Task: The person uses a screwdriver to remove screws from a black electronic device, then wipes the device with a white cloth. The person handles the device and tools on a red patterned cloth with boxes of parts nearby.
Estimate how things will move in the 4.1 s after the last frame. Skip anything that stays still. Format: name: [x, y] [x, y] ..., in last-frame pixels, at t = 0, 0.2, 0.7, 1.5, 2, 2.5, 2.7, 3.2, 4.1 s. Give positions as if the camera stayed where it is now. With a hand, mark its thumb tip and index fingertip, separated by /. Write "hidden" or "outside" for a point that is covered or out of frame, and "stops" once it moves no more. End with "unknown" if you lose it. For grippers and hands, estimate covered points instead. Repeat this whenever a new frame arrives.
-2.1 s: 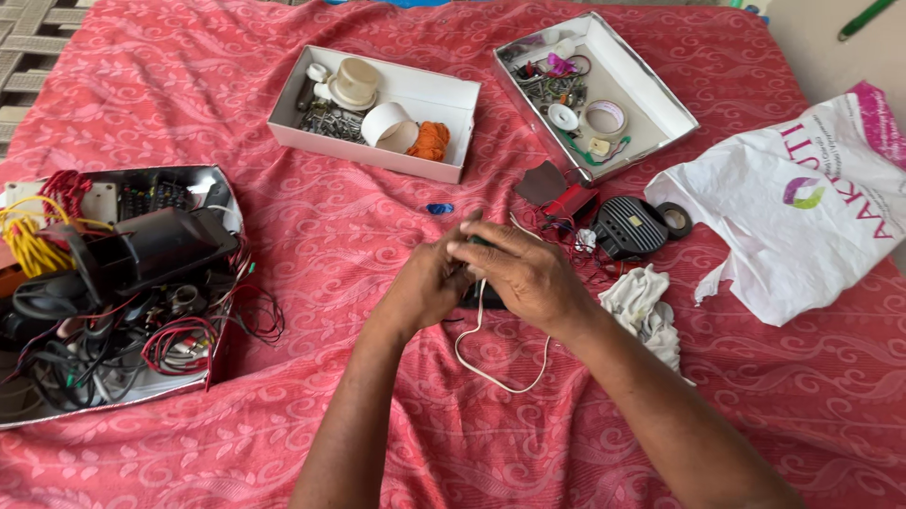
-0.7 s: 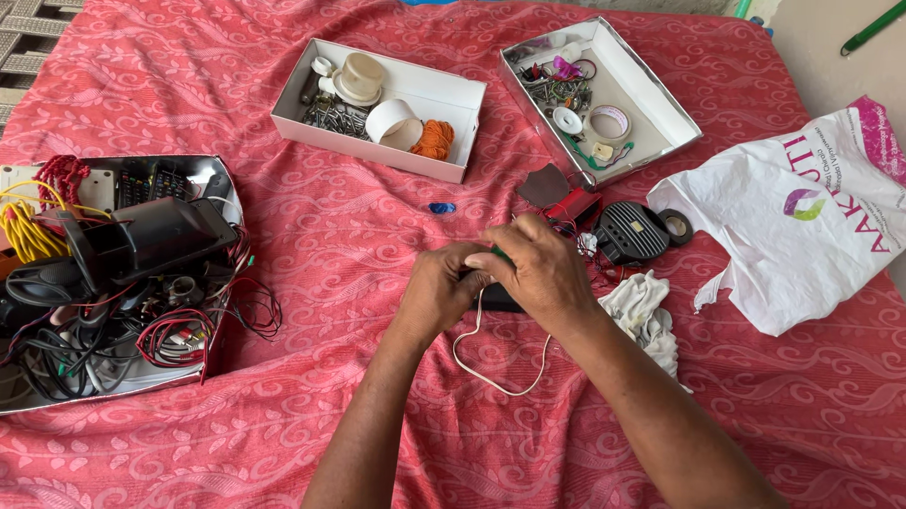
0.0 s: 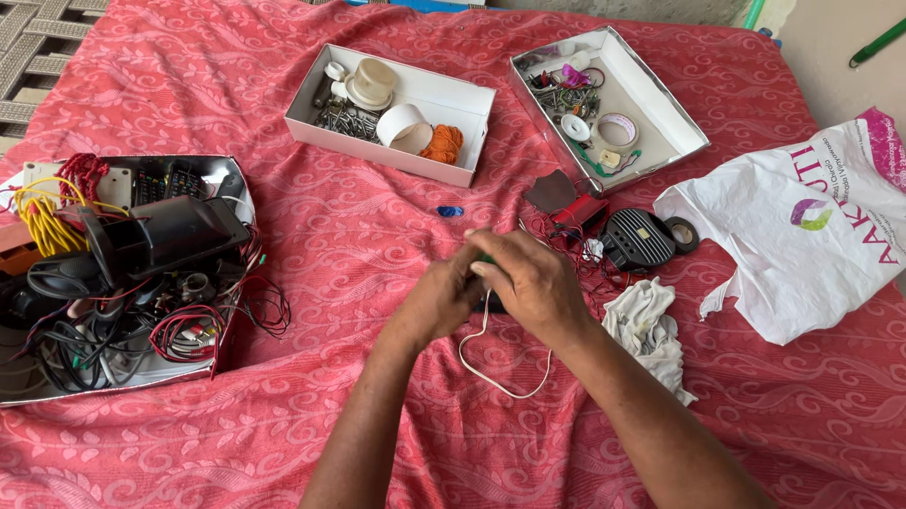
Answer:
green-handled screwdriver: [484, 266] [485, 263] [479, 262] [478, 266] [479, 272] [477, 269] [484, 263] [469, 264] [464, 274]
black electronic device with white cord: [494, 294] [494, 294] [494, 294] [494, 294] [494, 294] [494, 294] [494, 294] [462, 265] [438, 274]
left hand: [489, 282]/[489, 253] [487, 285]/[485, 258] [480, 287]/[479, 265] [404, 298]/[406, 294] [410, 305]/[402, 301] [419, 276]/[414, 287] [434, 238]/[430, 246] [461, 239]/[456, 240] [456, 242]/[451, 247]
right hand: [475, 267]/[473, 232] [470, 267]/[474, 230] [461, 269]/[466, 240] [468, 272]/[464, 233] [462, 280]/[458, 239] [470, 261]/[461, 219] [467, 266]/[471, 216] [462, 266]/[451, 235] [447, 282]/[450, 244]

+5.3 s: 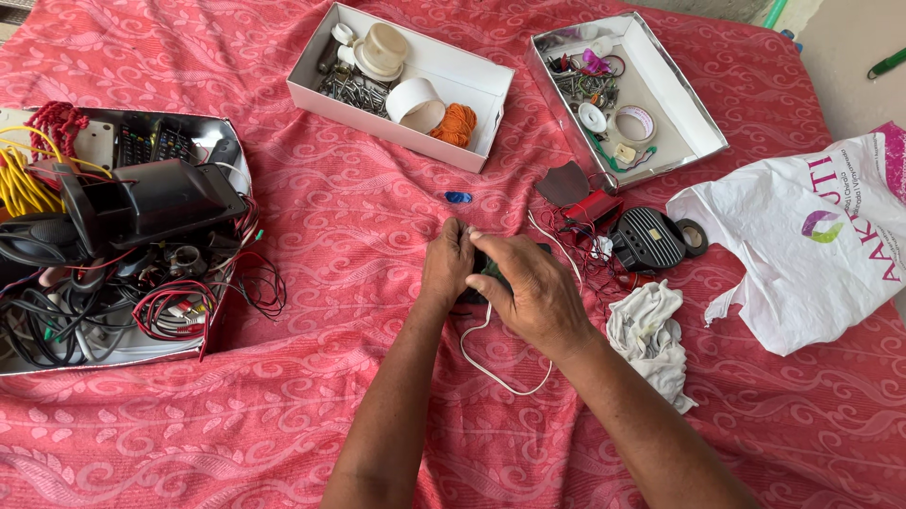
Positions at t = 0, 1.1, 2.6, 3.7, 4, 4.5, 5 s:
green-handled screwdriver: [491, 270] [513, 269] [495, 284] [538, 333] stops
left hand: [472, 226]/[462, 233] [470, 225]/[464, 234] [468, 229]/[461, 236] [468, 308]/[467, 319] [481, 324]/[484, 319] [487, 324]/[491, 314] [491, 324]/[492, 301]
right hand: [473, 275]/[476, 238] [504, 275]/[510, 232] [473, 294]/[491, 258] [546, 335]/[521, 320] [546, 330]/[520, 316] stops

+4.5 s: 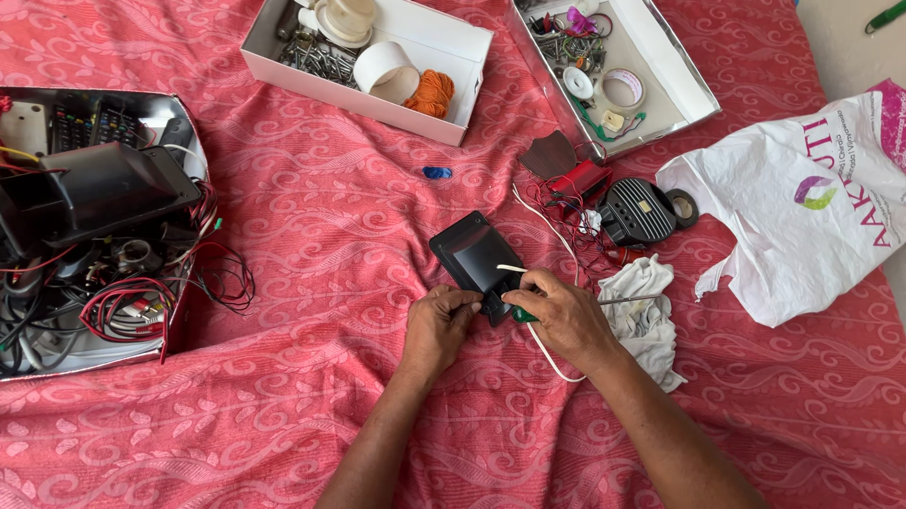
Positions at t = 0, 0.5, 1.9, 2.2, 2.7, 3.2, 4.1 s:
green-handled screwdriver: [535, 312] [532, 314] [528, 310] [529, 310] [529, 311] [529, 311] [585, 277]
left hand: [474, 308]/[477, 298] [478, 308]/[477, 285] [481, 314]/[491, 269] [482, 315]/[494, 269] [486, 314]/[486, 301] stops
right hand: [526, 310]/[507, 295] [530, 314]/[507, 295] [526, 314]/[510, 292] [527, 315]/[510, 293] [526, 317]/[509, 291] [528, 317]/[511, 292] [589, 278]/[643, 234]

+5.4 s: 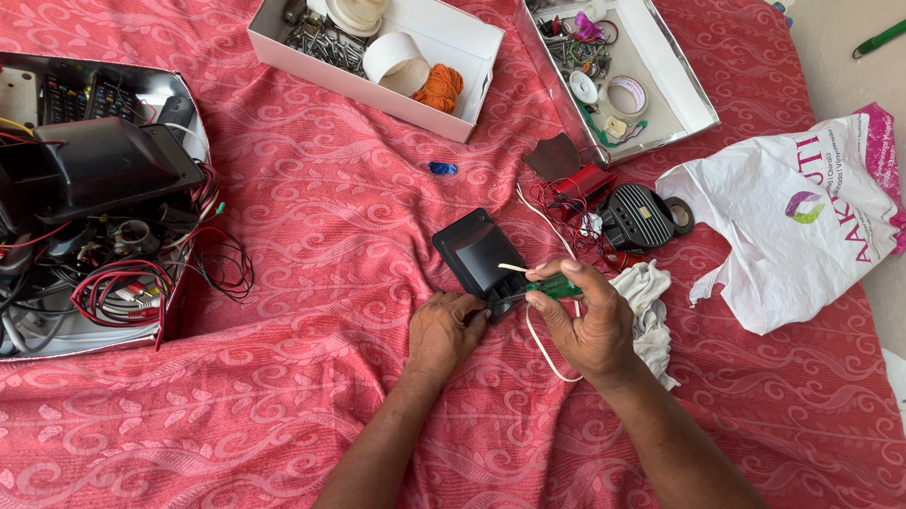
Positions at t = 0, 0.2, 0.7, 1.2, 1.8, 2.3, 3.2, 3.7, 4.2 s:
right hand: [532, 296]/[566, 265] [533, 295]/[566, 264] [533, 294]/[569, 263] [531, 290]/[573, 259] [532, 294]/[575, 268] [554, 294]/[570, 256] [554, 293]/[571, 252] [565, 290]/[587, 250] [568, 286]/[588, 242]

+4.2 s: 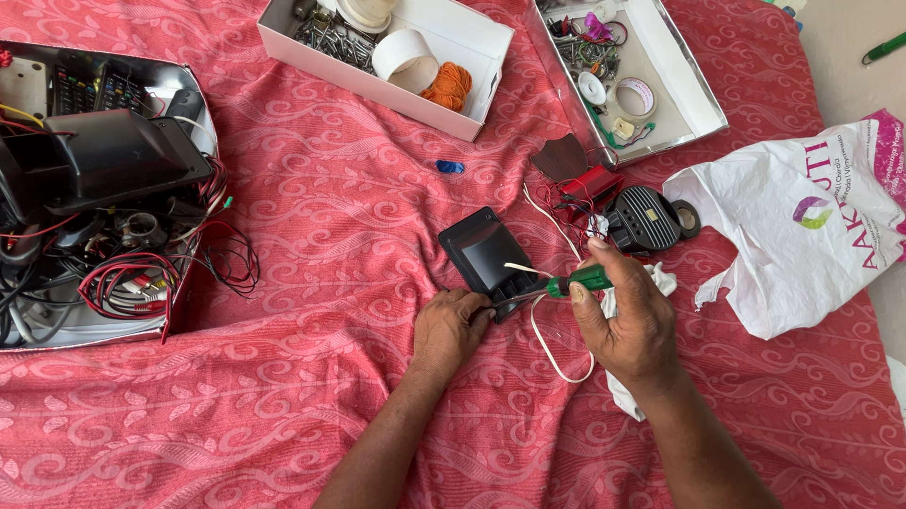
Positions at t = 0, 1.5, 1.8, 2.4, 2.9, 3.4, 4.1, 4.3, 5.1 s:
green-handled screwdriver: [561, 287] [543, 304] [543, 304] [553, 289] [545, 298] [547, 297] [533, 295] stops
black electronic device with white cord: [490, 260] [486, 261] [487, 263] [488, 264] [494, 270] [521, 305] stops
left hand: [490, 314]/[486, 304] [487, 315]/[484, 302] [488, 316]/[484, 302] [486, 313]/[475, 294] [486, 312]/[483, 299] [535, 312]/[533, 294] [525, 306]/[515, 304] [536, 308]/[531, 278] [538, 302]/[533, 278]
right hand: [573, 285]/[595, 242] [546, 311]/[562, 278] [551, 307]/[556, 265] [567, 289]/[565, 248] [550, 299]/[550, 261] [542, 290]/[552, 248] [542, 304]/[537, 265] [529, 285]/[534, 247] [546, 294]/[535, 260]

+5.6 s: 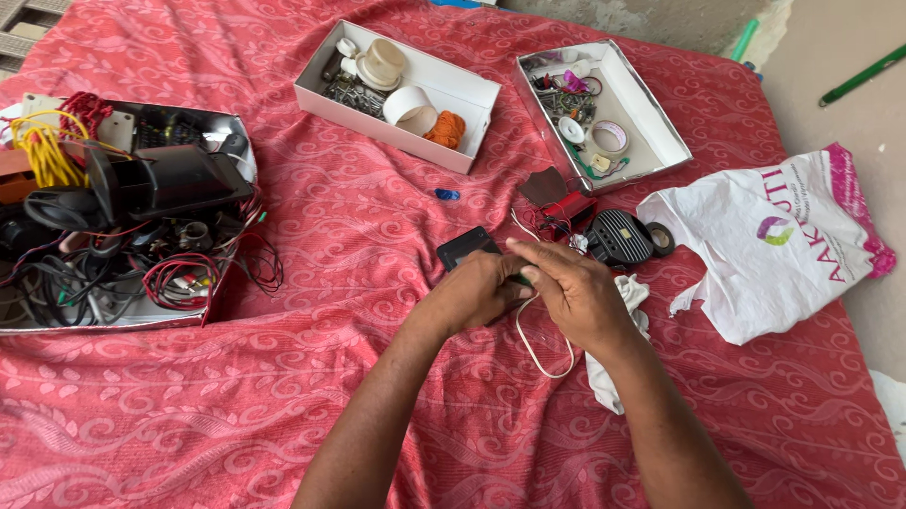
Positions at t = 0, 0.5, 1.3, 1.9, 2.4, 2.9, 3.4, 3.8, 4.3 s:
green-handled screwdriver: [520, 280] [511, 267] [526, 260] stops
left hand: [530, 295]/[530, 275] [527, 285]/[521, 215] [518, 287]/[524, 224] [531, 285]/[527, 261] [525, 283]/[520, 241] [527, 296]/[525, 264] [525, 290]/[523, 262] [521, 290]/[525, 231] [519, 289]/[529, 266]
right hand: [526, 267]/[516, 240] [510, 265]/[507, 231] [510, 264]/[518, 232] [509, 276]/[519, 229] [519, 269]/[525, 231] [514, 266]/[531, 241] [512, 274]/[527, 247] [516, 271]/[513, 237] [522, 268]/[520, 229]

